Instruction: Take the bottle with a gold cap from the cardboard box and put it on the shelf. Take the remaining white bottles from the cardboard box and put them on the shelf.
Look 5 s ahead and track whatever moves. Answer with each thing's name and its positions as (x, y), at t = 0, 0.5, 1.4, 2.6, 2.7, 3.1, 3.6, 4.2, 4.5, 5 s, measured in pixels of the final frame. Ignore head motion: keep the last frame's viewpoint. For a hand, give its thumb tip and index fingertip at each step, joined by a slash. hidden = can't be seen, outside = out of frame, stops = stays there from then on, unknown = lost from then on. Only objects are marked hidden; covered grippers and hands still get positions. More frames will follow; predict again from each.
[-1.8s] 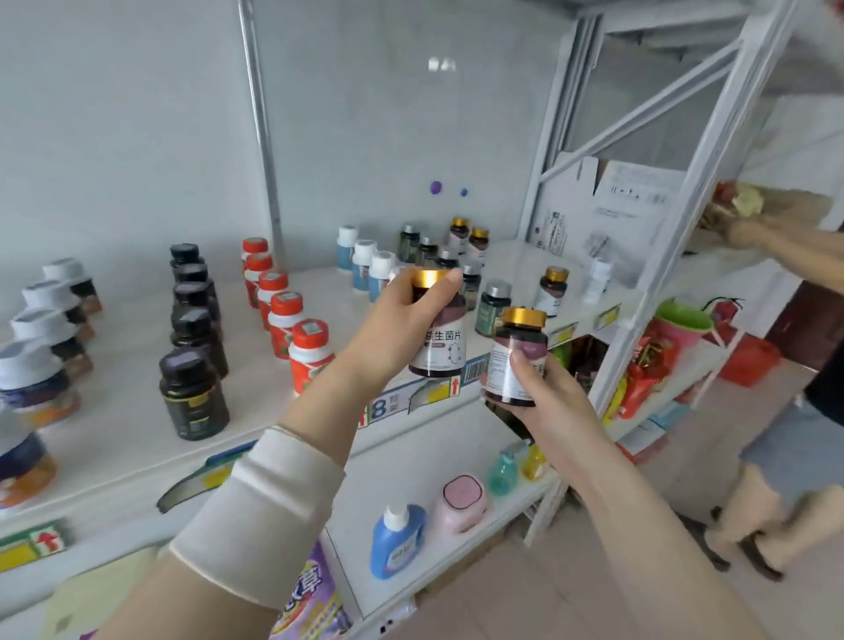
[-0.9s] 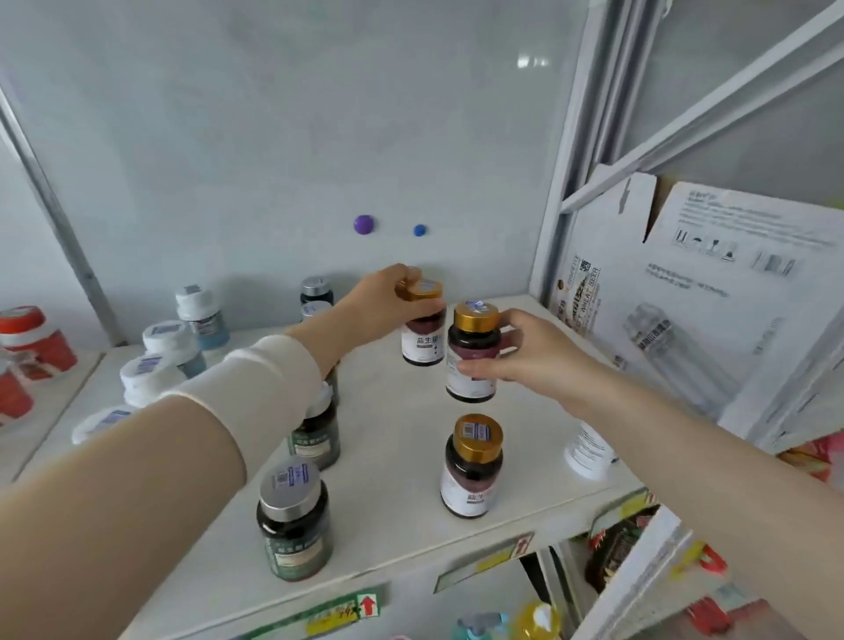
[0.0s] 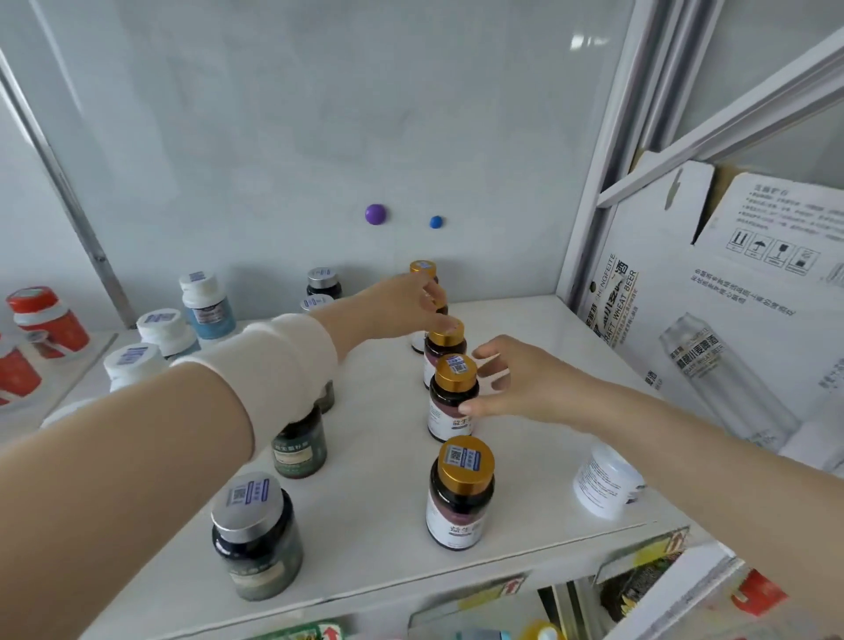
left hand: (461, 319)/(445, 299) (30, 343)/(16, 291) unknown
right hand: (454, 407)/(466, 355) (142, 341)/(175, 292) unknown

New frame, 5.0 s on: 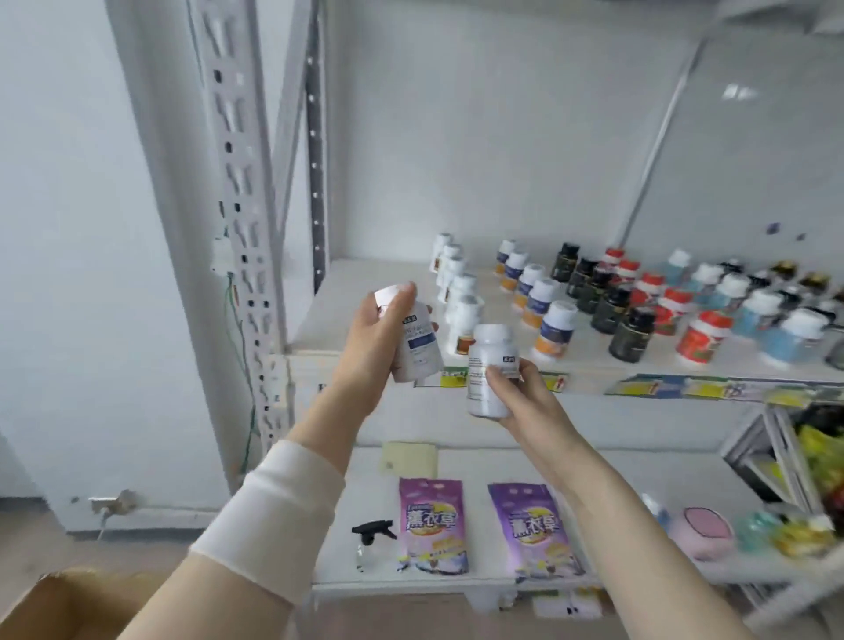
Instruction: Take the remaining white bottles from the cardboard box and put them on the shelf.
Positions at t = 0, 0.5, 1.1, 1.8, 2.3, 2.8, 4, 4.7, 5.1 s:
white bottle with blue-striped label: (410, 335) (761, 286) outside outside outside (838, 282) hidden hidden hidden
white bottle with blue-striped label: (492, 371) (826, 336) outside outside outside outside hidden hidden hidden
left hand: (413, 287)/(415, 297) (815, 240)/(772, 255) outside outside outside/(843, 268) outside/(834, 263) (732, 347)/(702, 315) outside outside
right hand: (485, 366)/(486, 355) (825, 327)/(812, 319) outside outside outside outside (739, 316)/(707, 284) (294, 542)/(260, 516) outside

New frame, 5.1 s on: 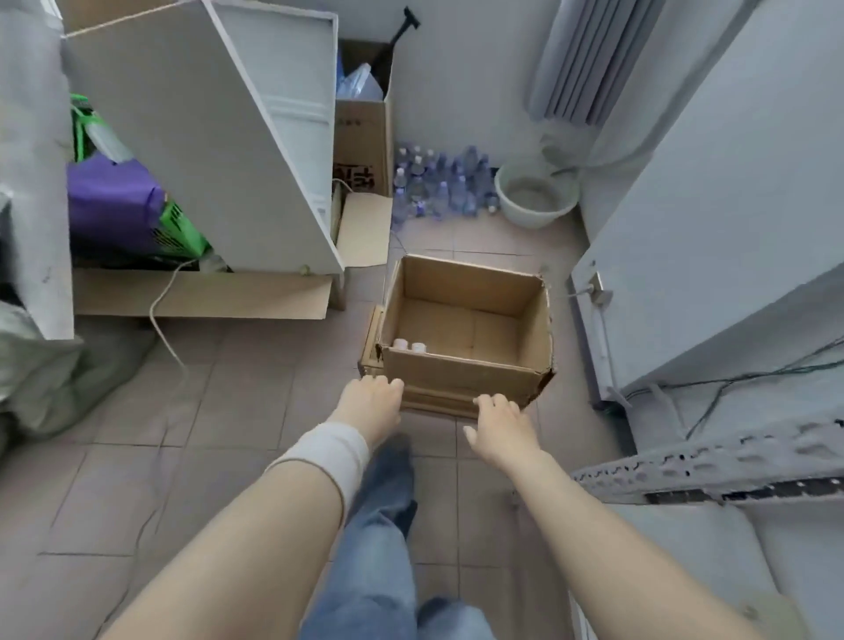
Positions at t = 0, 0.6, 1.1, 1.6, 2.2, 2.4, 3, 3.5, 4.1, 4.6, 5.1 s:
white bottle with blue-striped label: (400, 346) (400, 346) (402, 352) (405, 358) (461, 270) (481, 236) (703, 358) hidden hidden hidden hidden
white bottle with blue-striped label: (418, 348) (418, 348) (418, 348) (434, 360) (492, 301) (515, 278) (742, 497) hidden hidden hidden hidden
left hand: (394, 402)/(394, 388) (415, 351)/(412, 349) (408, 344)/(406, 341) (416, 357)/(414, 351) (470, 263)/(475, 261) (495, 225)/(496, 235) (829, 358)/(791, 386) unknown
right hand: (465, 421)/(477, 399) (447, 371)/(456, 370) (422, 354)/(432, 359) (425, 362)/(439, 368) (480, 301)/(491, 308) (498, 275)/(515, 285) (719, 487)/(729, 480) unknown

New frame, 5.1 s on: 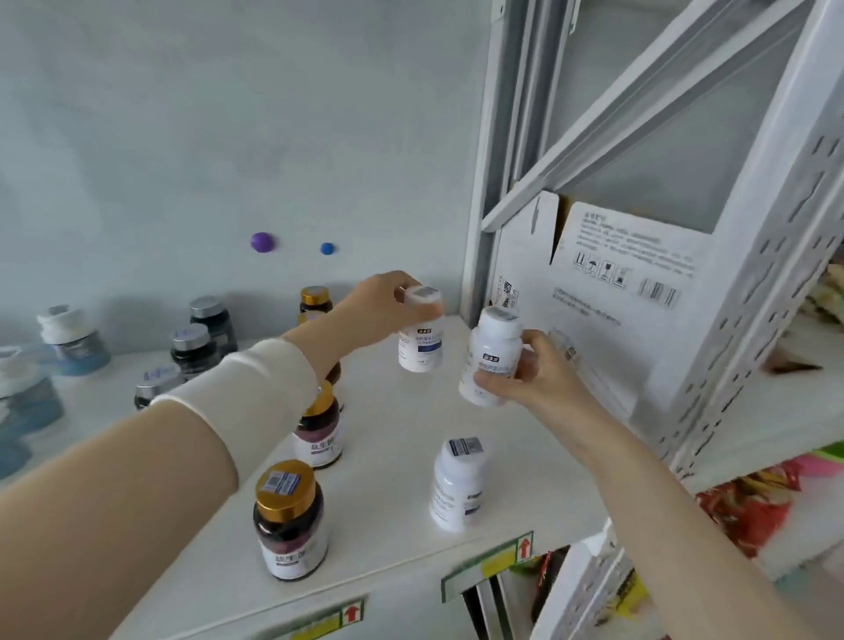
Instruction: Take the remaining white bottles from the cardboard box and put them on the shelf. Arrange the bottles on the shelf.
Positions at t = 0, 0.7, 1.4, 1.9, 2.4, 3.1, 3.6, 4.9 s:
dark bottle with gold cap: (327, 386) (327, 386) (327, 386) (327, 386) (327, 386) (323, 368) (320, 382) (322, 383)
dark bottle with gold cap: (316, 428) (316, 428) (316, 428) (316, 428) (316, 428) (313, 420) (313, 429) (288, 439)
white bottle with blue-striped label: (421, 330) (426, 358) (428, 364) stops
white bottle with blue-striped label: (491, 356) (440, 401) (444, 409) stops
left hand: (443, 305)/(426, 299) (445, 351)/(434, 327) (436, 360)/(434, 337) (435, 350)/(429, 319) (287, 338)/(297, 309) (328, 365)/(332, 338) (321, 372)/(333, 345) (157, 379)/(177, 346)
right hand: (473, 377)/(493, 341) (433, 436)/(444, 384) (444, 445)/(452, 405) (466, 407)/(464, 359) (388, 365)/(372, 321) (298, 430)/(323, 390) (301, 446)/(328, 408) (109, 452)/(143, 375)

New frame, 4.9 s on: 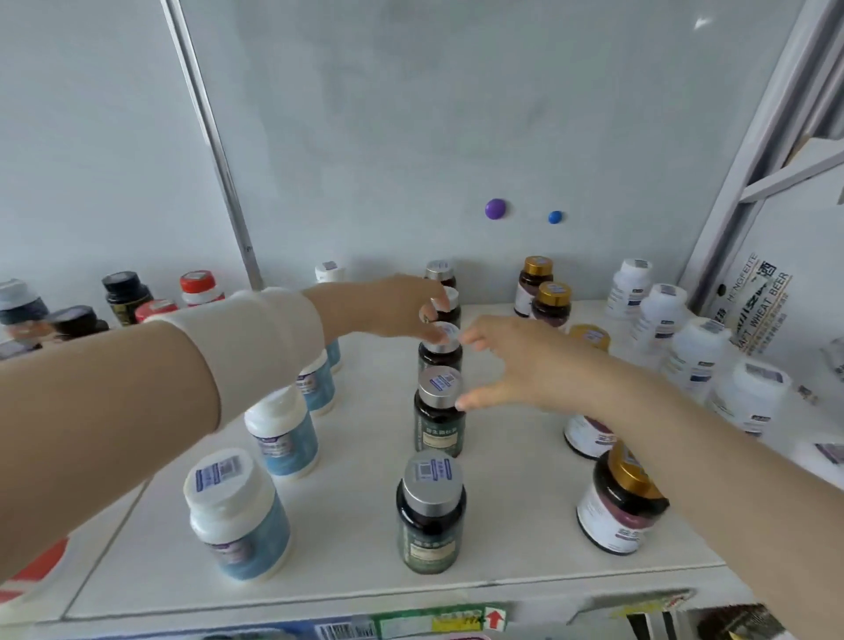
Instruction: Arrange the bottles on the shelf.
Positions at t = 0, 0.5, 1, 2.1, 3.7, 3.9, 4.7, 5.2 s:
green bottle with silver cap: (439, 351) (437, 361) (443, 363) stops
green bottle with silver cap: (439, 412) (445, 414) (450, 414) (480, 413) (480, 413) (480, 413) (480, 413) hidden
white bottle with light blue label: (314, 384) (314, 384) (314, 384) (289, 354) (298, 362) stops
white bottle with light blue label: (282, 430) (282, 430) (282, 430) (277, 414) (242, 424) stops
red and white bottle: hidden hidden hidden (121, 387) (121, 387) (109, 365) (99, 379) (97, 389)
red and white bottle: hidden hidden hidden (68, 442) (68, 442) (64, 435) (56, 439) (46, 442)
left hand: (444, 336)/(446, 307) (452, 358)/(460, 327) (458, 364)/(465, 329) (297, 360)/(316, 319) (113, 361)/(148, 314) (117, 372)/(154, 330) (111, 379)/(147, 343) (37, 346)/(75, 313)
right hand: (450, 401)/(449, 332) (424, 431)/(443, 384) (427, 434)/(451, 373) (257, 439)/(289, 373) (35, 424)/(88, 358) (17, 455)/(78, 385) (38, 448)/(60, 405) (8, 372)/(70, 314)

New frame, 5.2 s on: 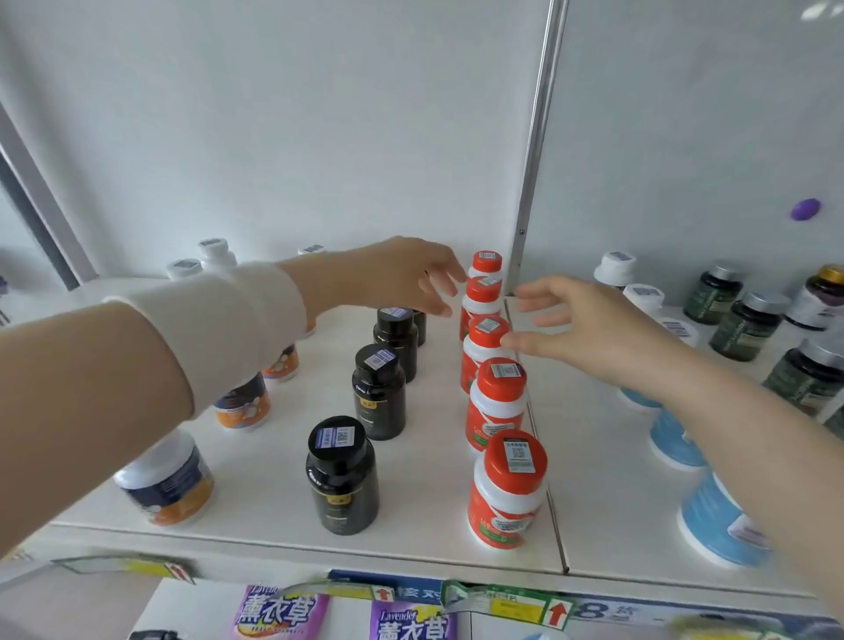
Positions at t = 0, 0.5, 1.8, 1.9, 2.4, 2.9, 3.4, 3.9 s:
white bottle with navy-orange label: (280, 360) (280, 360) (280, 360) (280, 360) (259, 323) (246, 344) (206, 355) (206, 355)
white bottle with navy-orange label: (241, 401) (241, 401) (241, 401) (241, 401) (239, 381) (232, 389) (214, 391) (214, 391)
left hand: (452, 313)/(464, 284) (392, 327)/(408, 287) (373, 329)/(395, 288) (335, 307)/(359, 274) (251, 332)/(275, 300) (258, 337)/(284, 308) (230, 336)/(263, 297) (108, 296)/(137, 271)
right hand: (492, 336)/(501, 286) (374, 377)/(396, 310) (367, 361)/(402, 306) (361, 332)/(391, 281) (191, 382)/(234, 335) (193, 391)/(223, 360) (198, 363)/(256, 324) (80, 325)/(137, 277)

